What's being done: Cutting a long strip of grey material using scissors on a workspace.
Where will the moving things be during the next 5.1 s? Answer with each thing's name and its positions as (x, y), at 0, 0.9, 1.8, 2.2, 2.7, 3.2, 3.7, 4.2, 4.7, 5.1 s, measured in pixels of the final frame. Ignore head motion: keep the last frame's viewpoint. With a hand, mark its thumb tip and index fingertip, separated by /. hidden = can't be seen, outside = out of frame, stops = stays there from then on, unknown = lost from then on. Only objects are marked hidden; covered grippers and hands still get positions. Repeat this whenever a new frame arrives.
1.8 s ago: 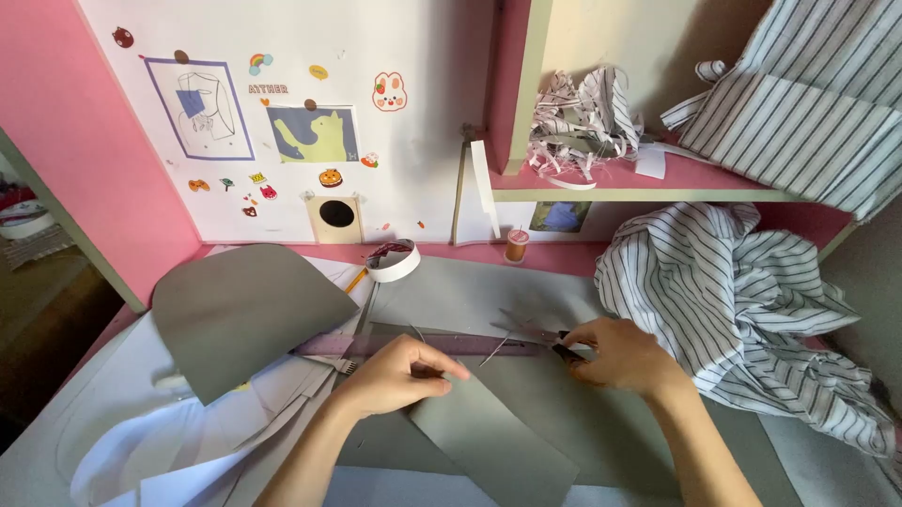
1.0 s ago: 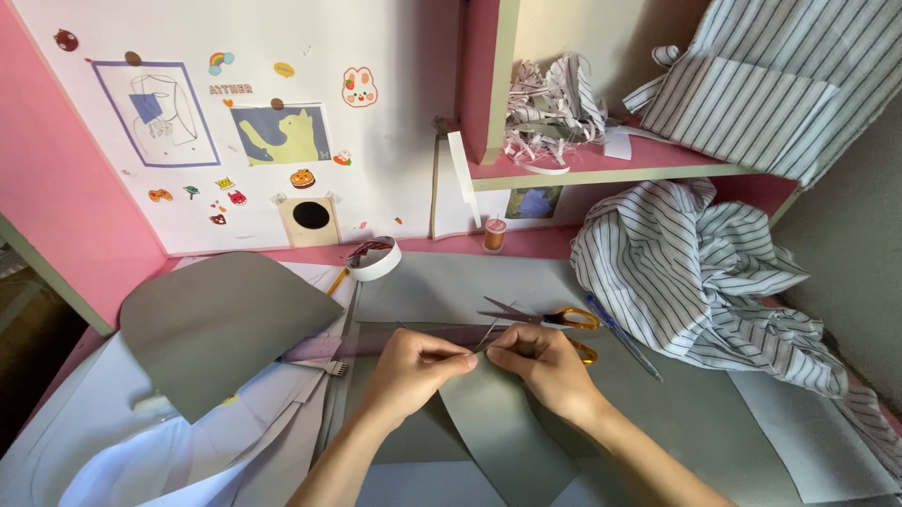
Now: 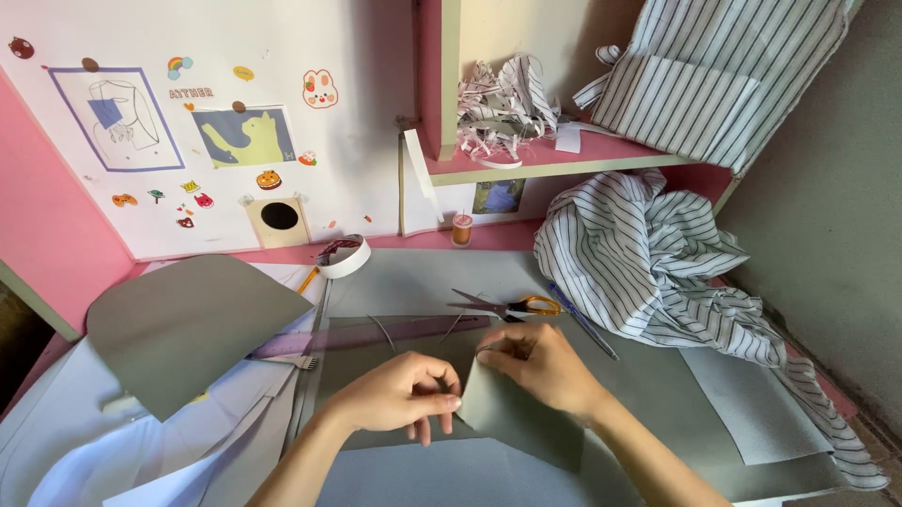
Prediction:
orange-handled scissors: (510, 308) (510, 308) (509, 308) (564, 269) (528, 178) (505, 174) (507, 176) (503, 178) stops
long grey fabric strip: (516, 415) (499, 415) (458, 380) stops
short white tape strip: (433, 206) (433, 206) (436, 204) (442, 232) stops
left hand: (459, 402)/(447, 413) (469, 393)/(481, 347) (429, 208)/(413, 188) (439, 205)/(411, 189) (437, 202)/(415, 194) stops
right hand: (478, 357)/(482, 362) (482, 336)/(475, 335) (532, 339)/(513, 302) (597, 275)/(564, 238) (546, 186)/(534, 184) (523, 180)/(508, 182) (523, 186)/(507, 187) (521, 186)/(502, 183) (516, 188)/(503, 186) (514, 190)/(499, 188)

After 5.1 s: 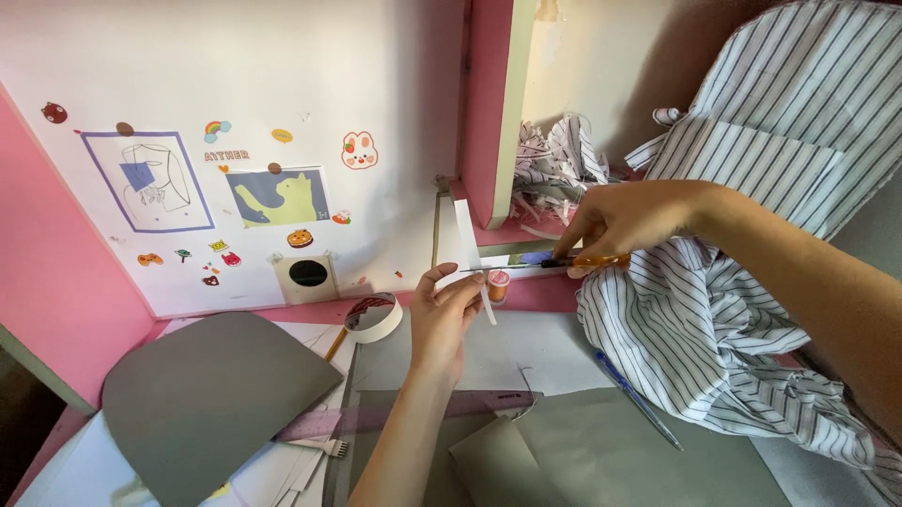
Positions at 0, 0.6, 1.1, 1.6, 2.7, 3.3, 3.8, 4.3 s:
orange-handled scissors: (555, 262) (556, 264) (551, 262) (547, 263) (545, 267) (579, 349) (586, 414) (611, 406)
left hand: (482, 277)/(453, 267) (482, 277)/(452, 268) (480, 274)/(455, 266) (481, 277)/(461, 264) (481, 276)/(460, 264) (466, 316)/(442, 279) (436, 493)/(496, 432) (447, 425)/(491, 405)
right hand: (573, 272)/(552, 264) (573, 271)/(550, 267) (564, 272)/(541, 263) (562, 272)/(542, 264) (561, 274)/(539, 267) (585, 369)/(559, 321) (588, 415)/(562, 389) (520, 386)/(499, 369)

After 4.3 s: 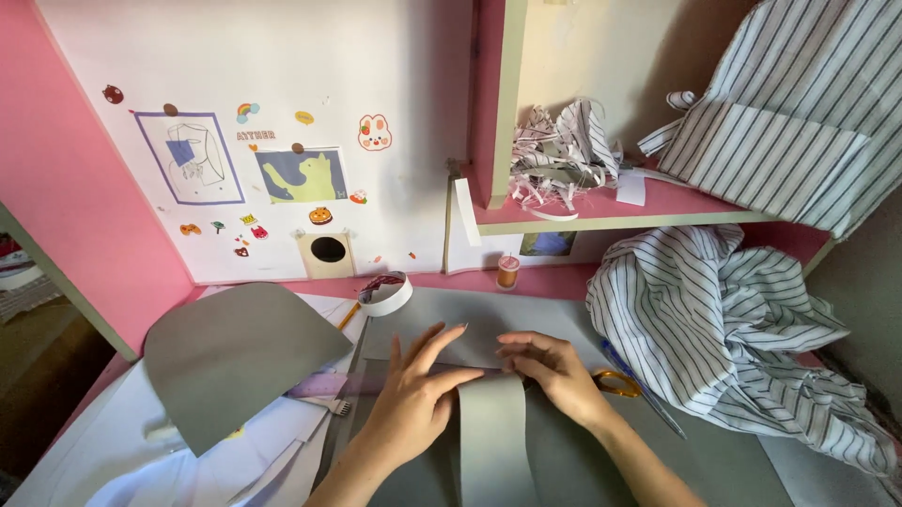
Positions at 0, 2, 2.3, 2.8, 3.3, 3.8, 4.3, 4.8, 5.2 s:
long grey fabric strip: (493, 430) (477, 412) (485, 425) (509, 439) (472, 436) (497, 423) (496, 427) (496, 427) (505, 426)
short white tape strip: hidden (448, 340) (464, 346) (451, 344) (438, 342) (484, 385) (485, 390) stops
left hand: (440, 388)/(482, 373) (463, 383)/(388, 318) (464, 386)/(430, 343) (512, 443)/(504, 387) (438, 362)/(372, 273) (485, 397)/(417, 289) (487, 396)/(429, 293) (486, 403)/(437, 294) (486, 404)/(450, 299)

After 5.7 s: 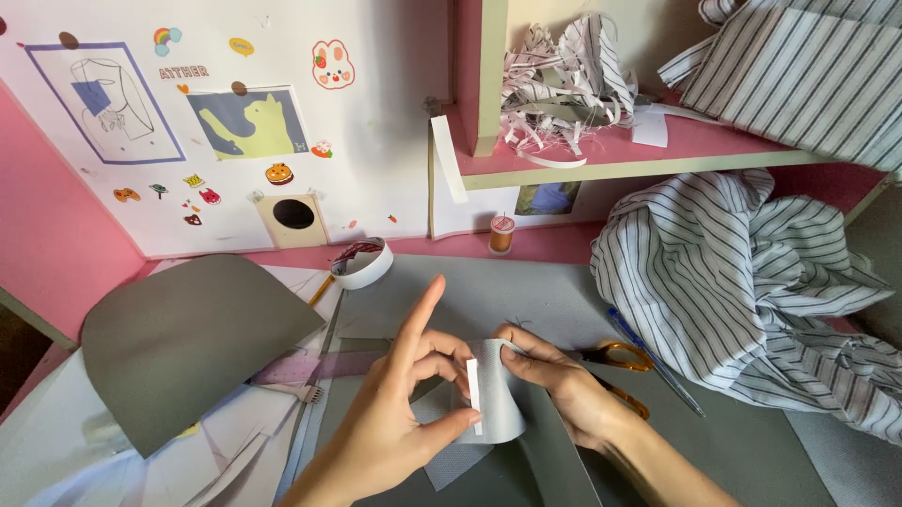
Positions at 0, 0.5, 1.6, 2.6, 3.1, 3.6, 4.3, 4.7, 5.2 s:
long grey fabric strip: (502, 408) (498, 402) (471, 394) (495, 368) (495, 359) (495, 363) (490, 370) stops
short white tape strip: (475, 394) (472, 379) (454, 393) (479, 362) (479, 351) (481, 357) (474, 365) stops
left hand: (479, 414)/(436, 283) (474, 399)/(478, 345) (445, 352)/(448, 317) (454, 394)/(468, 379) (467, 379)/(465, 371) (454, 389)/(459, 387) (447, 400)/(453, 412) (455, 405)/(466, 394) (459, 410)/(466, 398)
right hand: (500, 353)/(498, 361) (495, 346)/(487, 362) (468, 421)/(470, 403) (472, 384)/(490, 368) (477, 377)/(483, 360) (473, 379)/(485, 365) (470, 389)/(482, 361) (473, 392)/(486, 370) (474, 396)/(486, 375)

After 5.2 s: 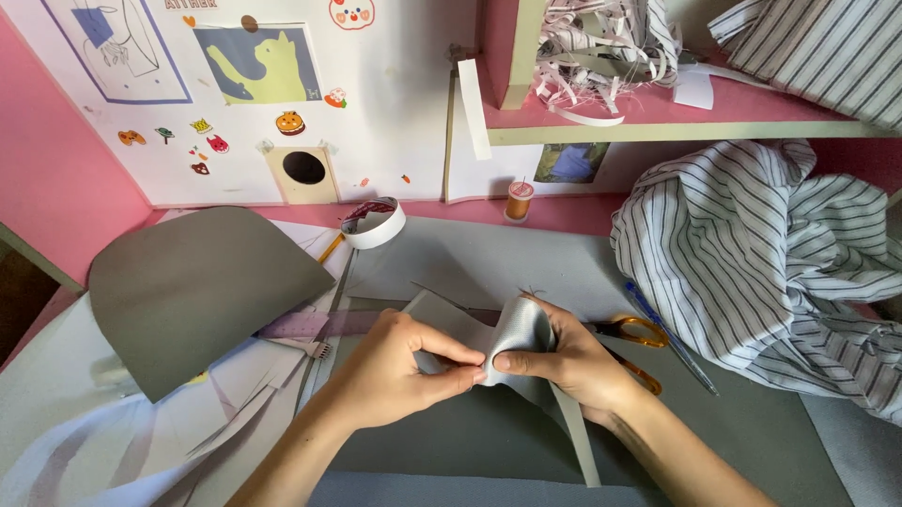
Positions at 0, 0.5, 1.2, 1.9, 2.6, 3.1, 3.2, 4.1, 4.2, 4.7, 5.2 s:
long grey fabric strip: (513, 339) (513, 341) (511, 340) (513, 341) (514, 344) (491, 357) (487, 367) (503, 375) (503, 377) (501, 374) (485, 375)
short white tape strip: (498, 337) (498, 338) (495, 337) (496, 339) (496, 341) (478, 354) (474, 366) (485, 371) stops
left hand: (478, 375)/(485, 363) (475, 373)/(485, 366) (471, 373)/(485, 363) (476, 377)/(486, 369) (479, 371)/(487, 368) (493, 406)/(497, 320) (481, 359)/(482, 331) (472, 343)/(481, 350) (476, 346)/(484, 348) (473, 350)/(480, 328) (479, 362)/(474, 354)
right hand: (492, 362)/(505, 342) (492, 363)/(506, 339) (491, 361)/(505, 337) (493, 363)/(502, 336) (496, 362)/(506, 339) (492, 391)/(475, 346) (488, 389)/(472, 343) (489, 344)/(479, 337) stops

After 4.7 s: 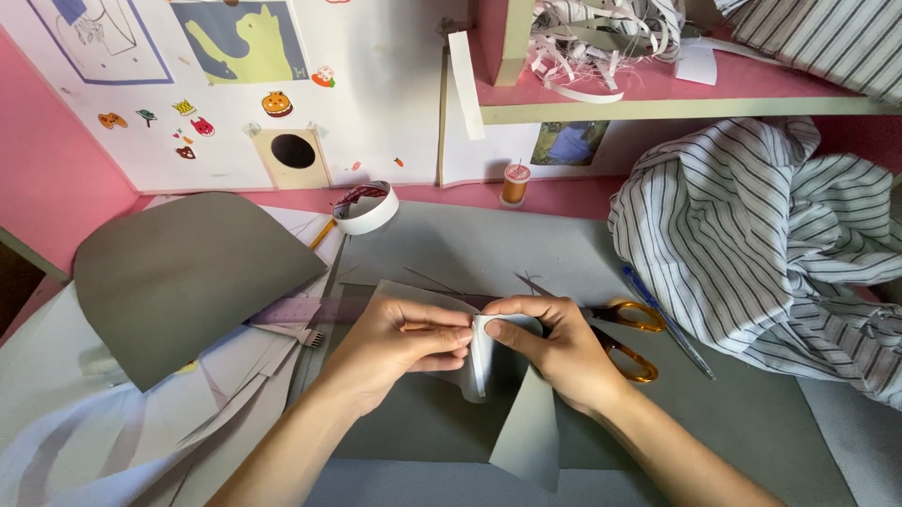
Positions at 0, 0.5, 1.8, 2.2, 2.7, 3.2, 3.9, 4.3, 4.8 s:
long grey fabric strip: (496, 359) (481, 360) (495, 352) (497, 353) (497, 354) (510, 335) (666, 310) (592, 468) outside
short white tape strip: (479, 356) (482, 360) (480, 333) (476, 328) (474, 329) (439, 289) stops
left hand: (468, 335)/(475, 313) (474, 347)/(469, 339) (468, 327)/(475, 342) (468, 330)/(478, 341) (466, 333)/(438, 362) (415, 286)/(421, 285) (525, 438)/(556, 406) (485, 406)/(517, 327) outside
right hand: (490, 327)/(478, 320) (483, 326)/(476, 325) (486, 322)/(480, 316) (482, 326)/(476, 324) (477, 334)/(474, 328) (534, 283)/(529, 286) (742, 219)/(720, 186) (635, 372)/(612, 339) outside/(622, 494)

